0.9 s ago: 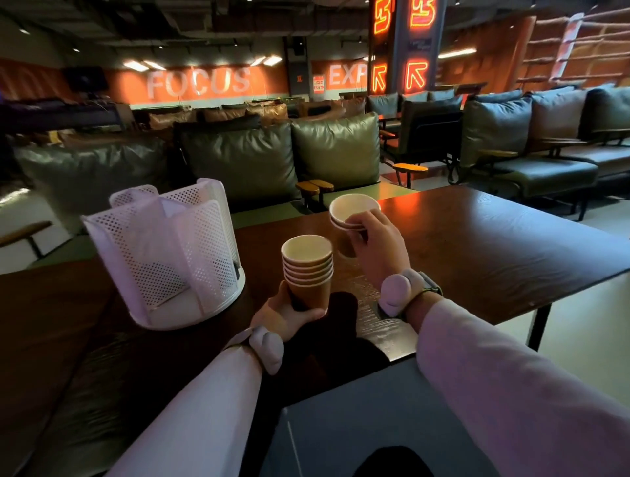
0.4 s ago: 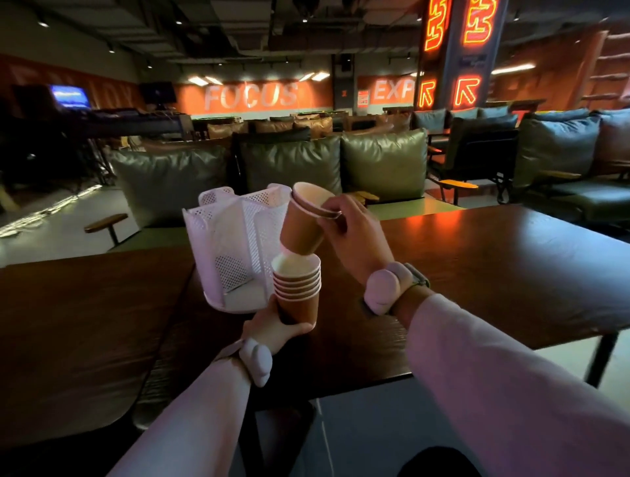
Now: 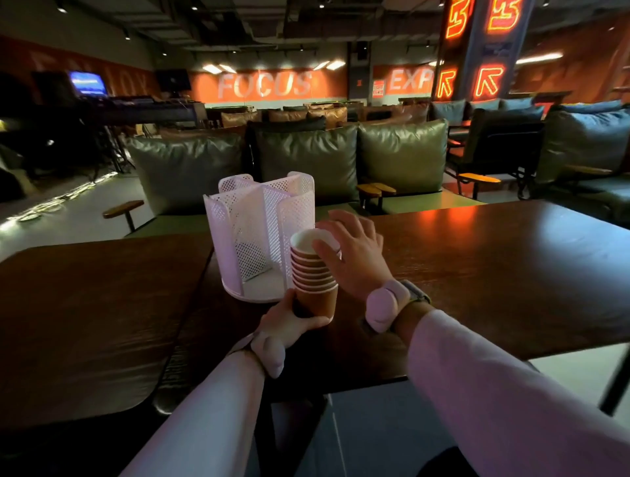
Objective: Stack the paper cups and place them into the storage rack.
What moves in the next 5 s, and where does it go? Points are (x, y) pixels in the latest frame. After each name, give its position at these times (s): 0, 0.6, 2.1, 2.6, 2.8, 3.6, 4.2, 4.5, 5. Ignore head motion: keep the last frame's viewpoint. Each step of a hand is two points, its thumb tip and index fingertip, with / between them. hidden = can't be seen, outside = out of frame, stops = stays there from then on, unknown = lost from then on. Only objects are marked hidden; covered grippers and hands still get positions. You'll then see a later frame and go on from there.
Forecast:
tall stack of brown paper cups: (315, 288) (313, 286) (316, 284) (303, 242) (288, 197) (261, 198) (269, 251) stops
two nested brown paper cups: (312, 250) (314, 253) (317, 249) (305, 207) (289, 159) (261, 165) (269, 219) stops
left hand: (333, 319)/(307, 290) (322, 328)/(317, 302) (274, 309)/(281, 309) (263, 281)/(270, 280) (245, 232)/(249, 238) (231, 229)/(234, 195) (235, 243)/(236, 200) (235, 244)/(238, 199) (241, 251)/(241, 200)
right hand: (316, 244)/(317, 227) (299, 288)/(339, 241) (300, 305)/(328, 276) (285, 269)/(313, 243) (270, 224)/(301, 200) (241, 204)/(276, 192) (267, 243)/(285, 204) (279, 253)/(278, 223) (277, 245)/(286, 220)

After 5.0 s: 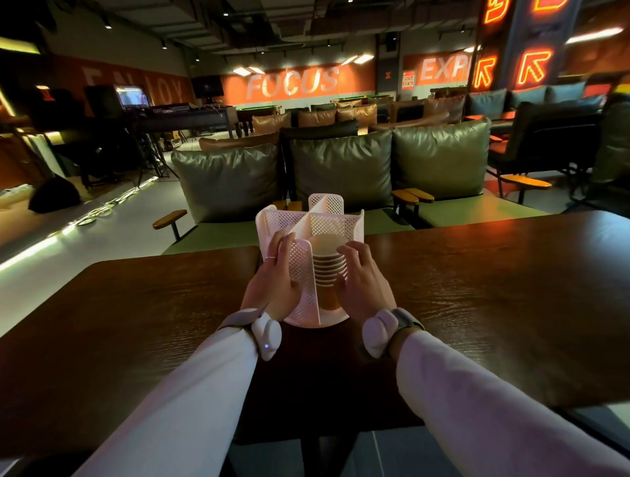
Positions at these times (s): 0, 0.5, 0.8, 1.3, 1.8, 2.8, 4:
white mesh storage rack: (312, 262) (314, 262) (313, 262) (313, 260) (313, 262) (305, 254) (300, 231)
left hand: (293, 281)/(294, 233) (307, 314)/(278, 277) (314, 343)/(284, 311) (299, 328)/(278, 304) (298, 326)/(280, 305) (302, 318)/(282, 297) (298, 285)/(275, 268)
right hand: (331, 279)/(336, 252) (357, 304)/(362, 276) (348, 326)/(353, 301) (343, 315)/(349, 295) (341, 315)/(348, 295) (326, 311)/(342, 279) (320, 272)/(327, 260)

